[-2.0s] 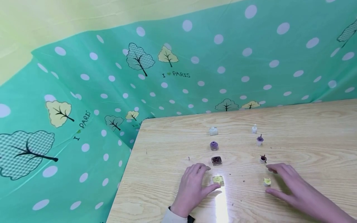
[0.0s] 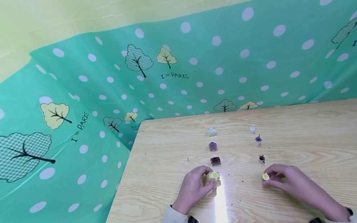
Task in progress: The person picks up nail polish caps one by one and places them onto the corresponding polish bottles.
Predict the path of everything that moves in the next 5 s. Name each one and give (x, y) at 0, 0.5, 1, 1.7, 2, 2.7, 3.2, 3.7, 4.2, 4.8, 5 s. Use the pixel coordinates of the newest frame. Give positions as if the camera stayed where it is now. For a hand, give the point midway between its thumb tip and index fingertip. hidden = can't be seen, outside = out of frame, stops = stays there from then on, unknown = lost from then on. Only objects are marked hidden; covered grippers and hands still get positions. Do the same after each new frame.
yellow nail polish bottle: (214, 177) (213, 174) (216, 172) (221, 174) (222, 174) (224, 175) (225, 176) (226, 175) (224, 176) stops
white cap with yellow brush: (266, 177) (262, 172) (251, 170) (244, 170) (243, 172) (239, 173) (237, 174) (237, 173) (237, 172) (234, 173) (234, 173)
left hand: (212, 178) (214, 174) (216, 173) (221, 175) (223, 175) (225, 176) (228, 177) (229, 177) (228, 177) stops
right hand: (263, 182) (259, 175) (248, 174) (243, 176) (241, 176) (236, 176) (232, 178) (234, 179) (232, 175) (237, 177) (236, 176)

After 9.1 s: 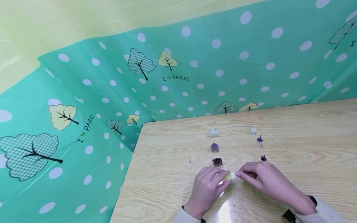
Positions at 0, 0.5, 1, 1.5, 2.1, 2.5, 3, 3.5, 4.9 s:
yellow nail polish bottle: (228, 177) (225, 176) (224, 176) (222, 177) (222, 181) (224, 184) stops
white cap with yellow brush: (235, 175) (234, 173) (235, 175) (233, 175) (228, 179) (224, 180) stops
left hand: (230, 178) (228, 177) (228, 178) (225, 178) (222, 182) (222, 186) (222, 186) (217, 179) (212, 164)
right hand: (238, 179) (235, 176) (235, 179) (236, 180) (239, 180) (241, 181) (242, 180) (247, 175) (264, 160)

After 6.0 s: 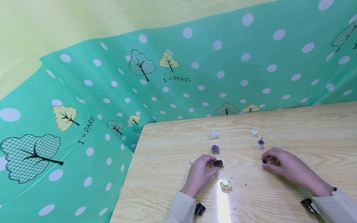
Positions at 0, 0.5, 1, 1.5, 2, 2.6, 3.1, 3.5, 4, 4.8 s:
dark red nail polish bottle: (218, 164) (217, 164) (217, 163) (214, 162) (213, 163) (214, 164) (218, 163) (221, 164) (223, 165) (226, 167)
white cap with dark red brush: (265, 162) (265, 162) (265, 160) (264, 158) (261, 158) (259, 158) (253, 159) (247, 160) (244, 162) (238, 165)
left hand: (216, 165) (216, 165) (216, 165) (214, 165) (213, 166) (215, 165) (219, 165) (223, 166) (225, 167) (228, 168)
right hand: (261, 165) (261, 165) (261, 165) (260, 162) (259, 162) (256, 162) (250, 161) (244, 163) (241, 165) (234, 169)

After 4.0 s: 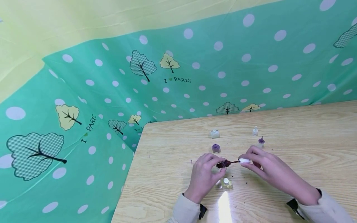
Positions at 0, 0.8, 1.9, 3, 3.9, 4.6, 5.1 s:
white cap with dark red brush: (243, 160) (237, 164) (235, 165) stops
right hand: (241, 164) (234, 168) (236, 170) (236, 165) stops

